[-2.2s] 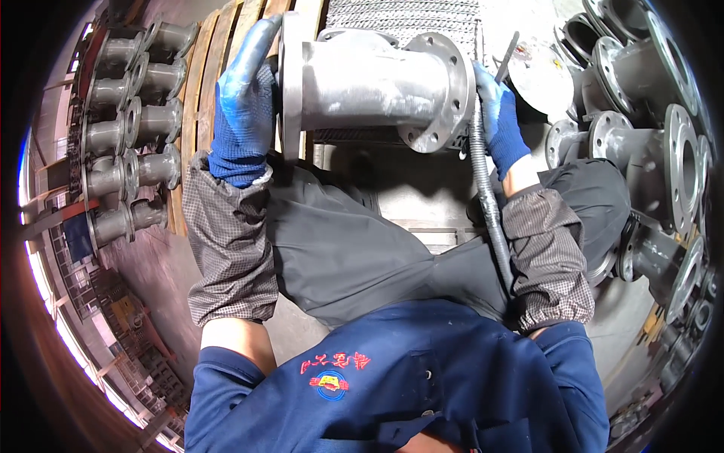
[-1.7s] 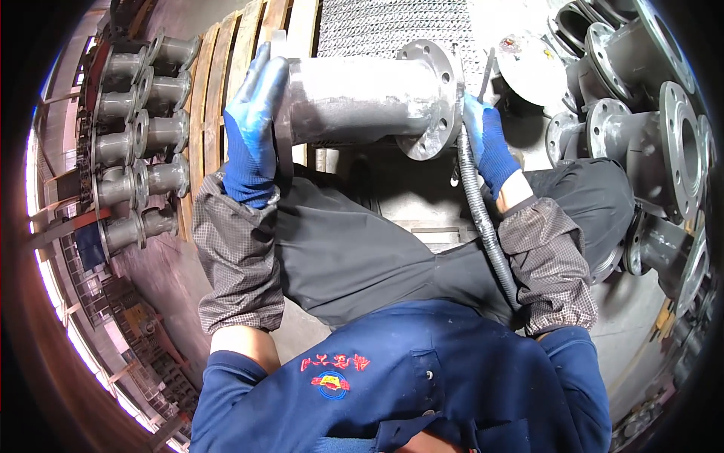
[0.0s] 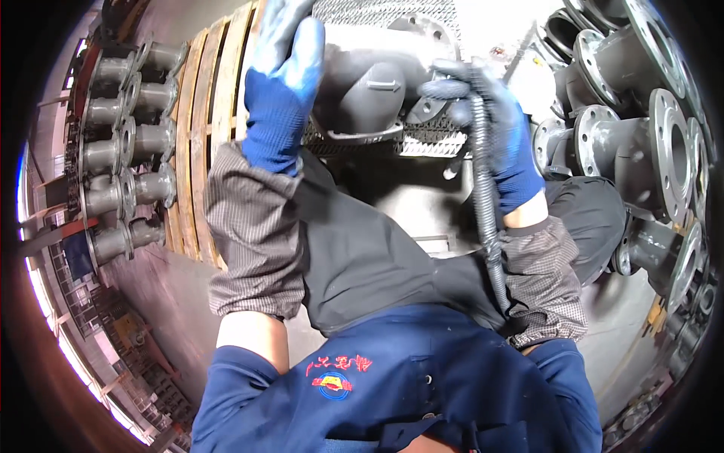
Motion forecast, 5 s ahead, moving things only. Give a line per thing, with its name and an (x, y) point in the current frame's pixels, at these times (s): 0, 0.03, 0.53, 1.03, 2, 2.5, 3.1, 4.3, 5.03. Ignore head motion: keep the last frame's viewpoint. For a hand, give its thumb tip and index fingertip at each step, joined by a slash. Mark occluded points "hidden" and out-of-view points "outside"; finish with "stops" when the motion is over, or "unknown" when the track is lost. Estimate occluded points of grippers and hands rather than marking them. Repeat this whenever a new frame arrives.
gray flanged metal valve body: (368, 77) (366, 78) (376, 64) (376, 64) (376, 64) (384, 105) (375, 91) (372, 76) (401, 100)
air tool with corrugated hose: (483, 181) (473, 179) (350, 172) (385, 162) (299, 85) (496, 255) (462, 249) stops
long flat metal scraper: (511, 70) (497, 60) (305, 72) (353, 56) (316, 106) (548, 184) (545, 120) (524, 58) (530, 81)
left hand: (315, 21)/outside (315, 25)/outside (278, 76)/(287, 45) (343, 71)/(341, 34) (301, 73)/(332, 80) (305, 77)/(315, 53) (266, 80)/(300, 69) (292, 78)/(318, 68) (305, 71)/(329, 64)
right hand: (475, 71)/(444, 71) (464, 69)/(428, 71) (288, 119)/(282, 146) (331, 90)/(319, 115) (323, 113)/(338, 112) (532, 190)/(518, 190) (515, 123)/(530, 126) (530, 41)/(531, 49) (498, 96)/(499, 84)

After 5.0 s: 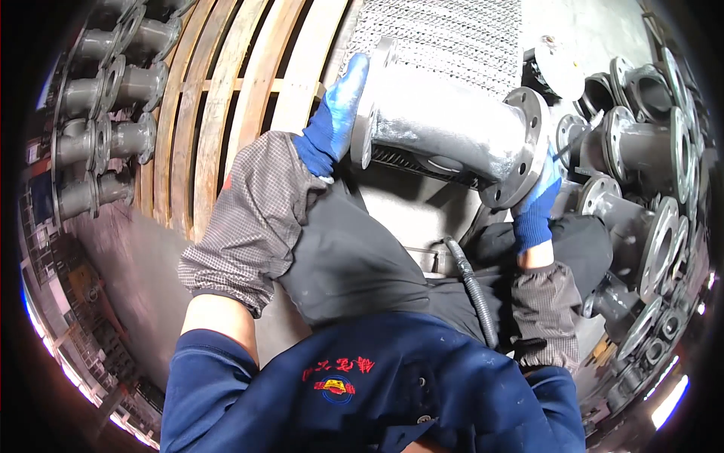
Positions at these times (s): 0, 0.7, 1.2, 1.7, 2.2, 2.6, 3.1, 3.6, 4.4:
gray flanged metal valve body: (447, 127) (355, 105) (431, 81) (442, 110) (390, 111) (399, 115) (428, 112) (470, 79) (426, 80)
long flat metal scraper: (566, 147) (476, 96) (552, 81) (567, 70) (547, 41) (523, 48) (537, 66) (550, 94) (549, 105)
left hand: (355, 61)/(378, 59) (344, 95)/(298, 47) (508, 174)/(483, 104) (362, 35)/(384, 31) (289, 40)/(324, 40) (367, 69)/(367, 59) (467, 73)/(432, 41) (521, 14)/(508, 1) (472, 28)/(447, 14)
right hand: (534, 151)/(535, 136) (470, 93)/(457, 91) (529, 81)/(509, 70) (519, 74)/(507, 54) (477, 56)/(465, 32) (498, 43)/(470, 35) (520, 70)/(506, 71) (516, 90)/(505, 89) (520, 101)/(502, 99)

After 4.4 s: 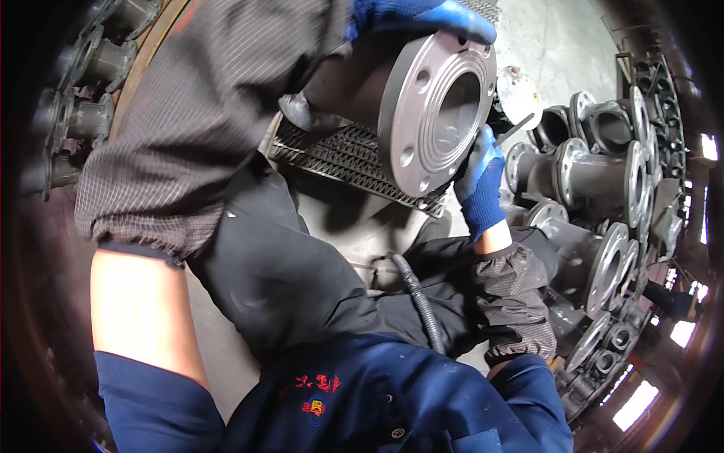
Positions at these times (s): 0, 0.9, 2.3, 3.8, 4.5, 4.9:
gray flanged metal valve body: (390, 96) (400, 135) (394, 112) (397, 121) (352, 118) (393, 141)
long flat metal scraper: (509, 134) (500, 135) (507, 138) (491, 142) (484, 122) (494, 187)
left hand: (454, 50)/(429, 33) (439, 231)/(451, 188) (307, 52)/(338, 64) (389, 80)/(387, 67) (280, 81)/(286, 40) (327, 130)/(334, 93)
right hand: (480, 127)/(463, 124) (481, 137)/(469, 125) (482, 138)/(476, 125) (474, 134)/(459, 120) (466, 121)/(441, 114) (461, 187)/(457, 175)

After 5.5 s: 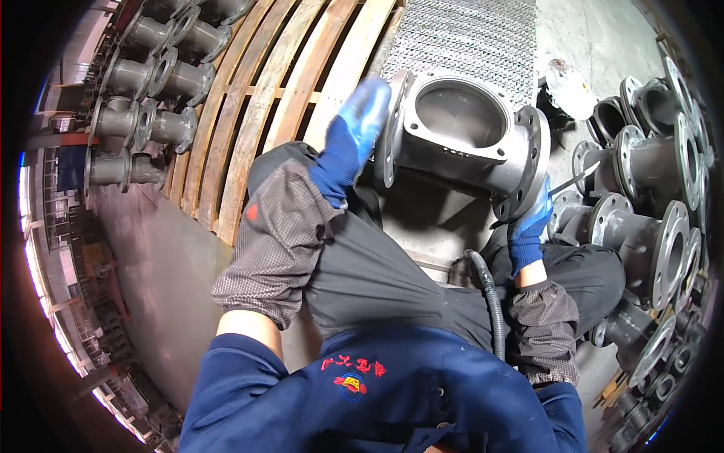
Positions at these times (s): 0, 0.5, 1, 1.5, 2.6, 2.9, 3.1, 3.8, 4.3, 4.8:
gray flanged metal valve body: (462, 142) (479, 150) (454, 135) (456, 124) (437, 131) (454, 104) (447, 104) (434, 122) (442, 114) (445, 129)
long flat metal scraper: (562, 187) (555, 182) (556, 176) (558, 142) (550, 134) (529, 153) (524, 146) (527, 147) (523, 153) (557, 146)
left hand: (383, 89)/(385, 68) (486, 102)/(471, 63) (401, 71)/(406, 47) (391, 67)/(414, 65) (387, 112)/(401, 81) (446, 111)/(400, 42) (428, 97)/(387, 40) (395, 85)/(396, 42) (432, 157)/(395, 61) (402, 81)/(439, 54)
right hand: (539, 182)/(537, 170) (537, 172)/(527, 163) (532, 170)/(525, 158) (542, 141)/(529, 134) (531, 131)/(514, 122) (514, 141)/(500, 134) (510, 146)/(499, 138) (514, 145)/(494, 145) (511, 152)/(493, 150) (542, 136)/(519, 133)

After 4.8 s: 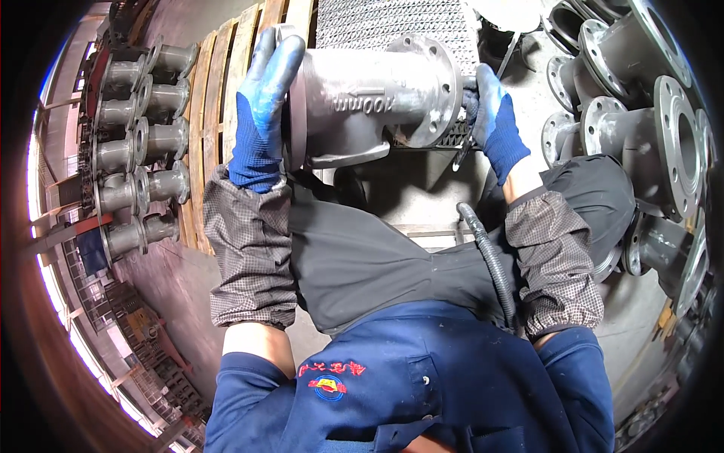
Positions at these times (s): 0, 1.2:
gray flanged metal valve body: (364, 100) (349, 66)
long flat metal scraper: (502, 68) (486, 59)
left hand: (295, 79)/(303, 42) (280, 44)/(277, 22)
right hand: (480, 64)/(459, 72) (466, 64)/(444, 72)

